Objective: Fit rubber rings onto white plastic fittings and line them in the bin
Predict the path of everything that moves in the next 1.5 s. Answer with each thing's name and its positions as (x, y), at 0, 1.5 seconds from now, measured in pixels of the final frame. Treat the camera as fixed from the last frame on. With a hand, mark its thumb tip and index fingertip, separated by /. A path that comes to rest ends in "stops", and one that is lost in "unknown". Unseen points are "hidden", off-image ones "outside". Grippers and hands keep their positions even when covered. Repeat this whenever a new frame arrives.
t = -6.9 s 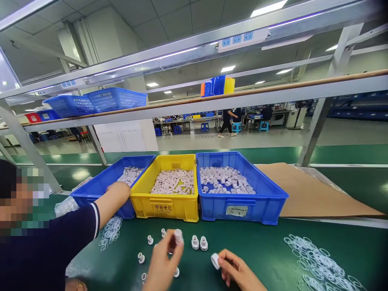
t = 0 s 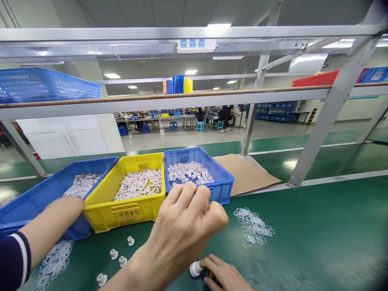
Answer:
left hand: (196, 211)/(210, 218) (170, 219)/(173, 216)

